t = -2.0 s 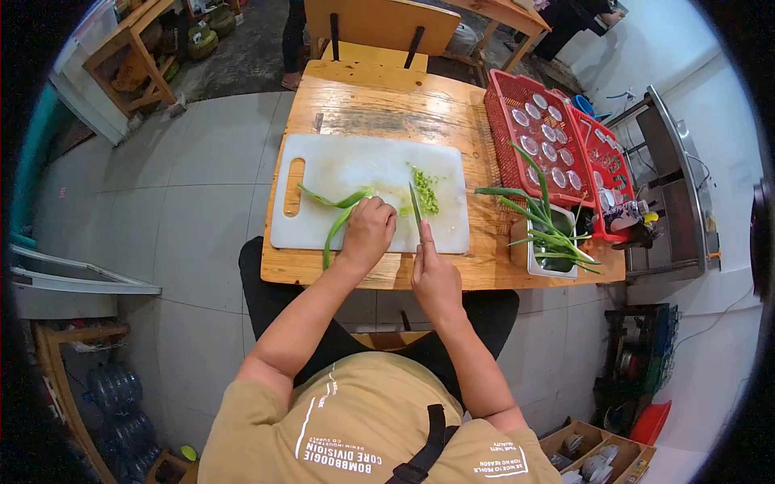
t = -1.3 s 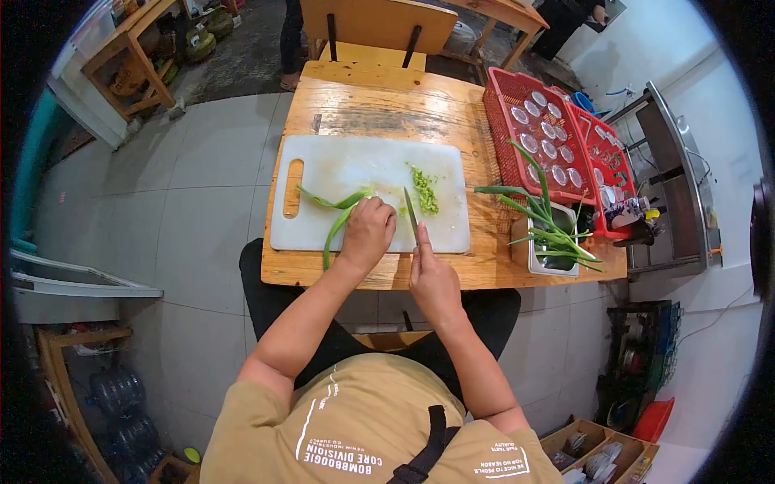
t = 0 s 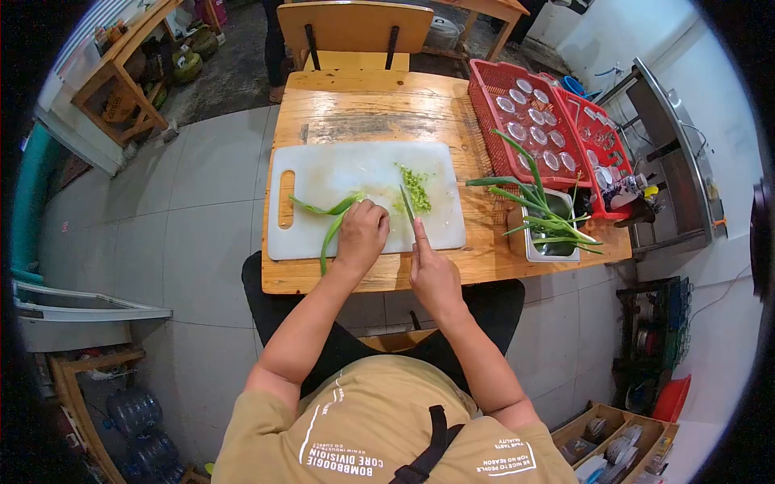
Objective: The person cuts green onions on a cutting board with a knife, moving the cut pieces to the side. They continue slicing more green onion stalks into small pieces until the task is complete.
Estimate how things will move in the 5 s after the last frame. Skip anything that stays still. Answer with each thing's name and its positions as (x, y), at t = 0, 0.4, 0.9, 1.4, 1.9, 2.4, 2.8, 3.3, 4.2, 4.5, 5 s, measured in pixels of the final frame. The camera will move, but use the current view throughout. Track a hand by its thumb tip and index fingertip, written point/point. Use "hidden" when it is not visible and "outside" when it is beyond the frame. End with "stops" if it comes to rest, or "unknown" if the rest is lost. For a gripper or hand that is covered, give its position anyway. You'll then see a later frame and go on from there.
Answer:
kitchen knife: (411, 214) (414, 210) (408, 216) (399, 220) (406, 217) (415, 212) (417, 213) (409, 220) (405, 239) (409, 216) (384, 209)
right hand: (412, 246)/(416, 213) (414, 245)/(422, 211) (410, 251)/(416, 217) (404, 255)/(408, 220) (412, 256)/(417, 220) (418, 247)/(424, 212) (421, 247)/(427, 213) (414, 252)/(417, 219) (411, 273)/(415, 239) (414, 252)/(415, 218) (390, 241)/(392, 207)

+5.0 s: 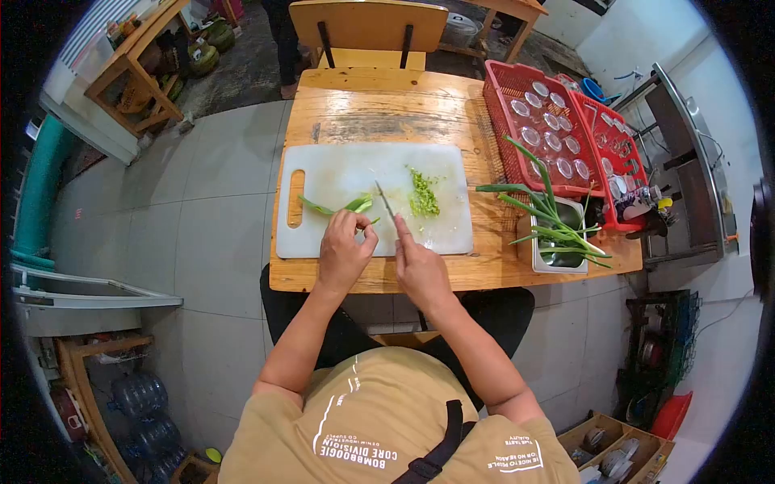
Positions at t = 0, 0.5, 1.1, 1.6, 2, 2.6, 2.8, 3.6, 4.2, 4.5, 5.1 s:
kitchen knife: (391, 213) (400, 229) (418, 221) (439, 219) (442, 217) (446, 220) (445, 217) (440, 222) (452, 230) (426, 244) (426, 224)
left hand: (368, 226)/(364, 222) (378, 224)/(372, 222) (381, 219)/(376, 217) (400, 211)/(407, 201) (421, 231)/(444, 214) (414, 203)/(422, 187) (414, 211)/(422, 192) (412, 215)/(433, 200) (402, 211)/(399, 207) (395, 223)/(394, 212) (393, 217)/(392, 216)
right hand: (396, 245)/(400, 211) (410, 264)/(409, 231) (426, 254)/(428, 221) (439, 242)/(443, 216) (451, 235)/(446, 215) (455, 235)/(448, 218) (453, 242)/(451, 222) (447, 251)/(459, 229) (461, 258)/(463, 251) (440, 268)/(441, 251) (437, 245)/(438, 230)

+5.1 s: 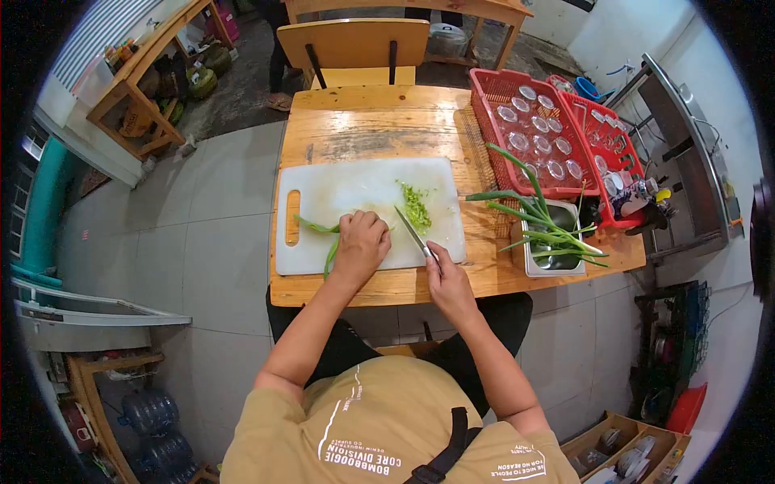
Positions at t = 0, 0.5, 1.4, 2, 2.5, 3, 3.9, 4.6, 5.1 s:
kitchen knife: (417, 236) (434, 242) (427, 248) (412, 255) (403, 239) (414, 247) (408, 245) stops
right hand: (429, 256)/(429, 242) (447, 268)/(446, 253) (436, 277)/(438, 251) (418, 284)/(421, 256) (409, 274)/(411, 242) (417, 280)/(422, 247) (412, 280)/(417, 247) stops

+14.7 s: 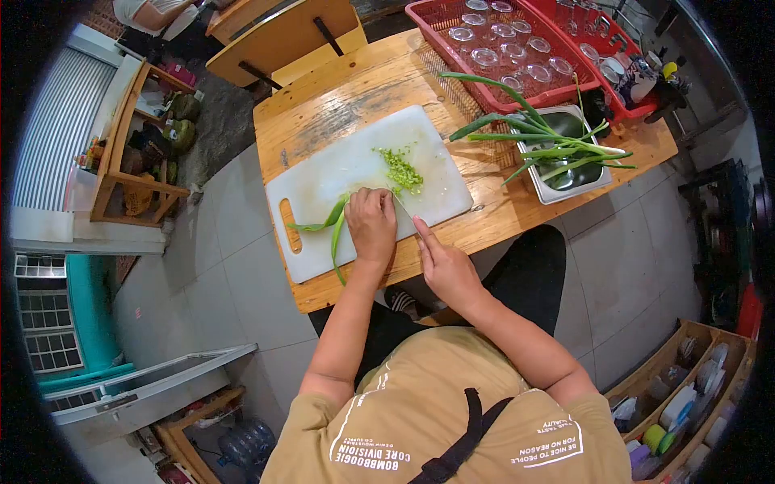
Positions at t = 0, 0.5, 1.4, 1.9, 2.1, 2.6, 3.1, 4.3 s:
left hand: (388, 193)/(386, 192) (389, 191)/(387, 188) (349, 206)/(341, 201) (353, 205)/(347, 200) (354, 206)/(348, 201) (386, 201)/(383, 198) stops

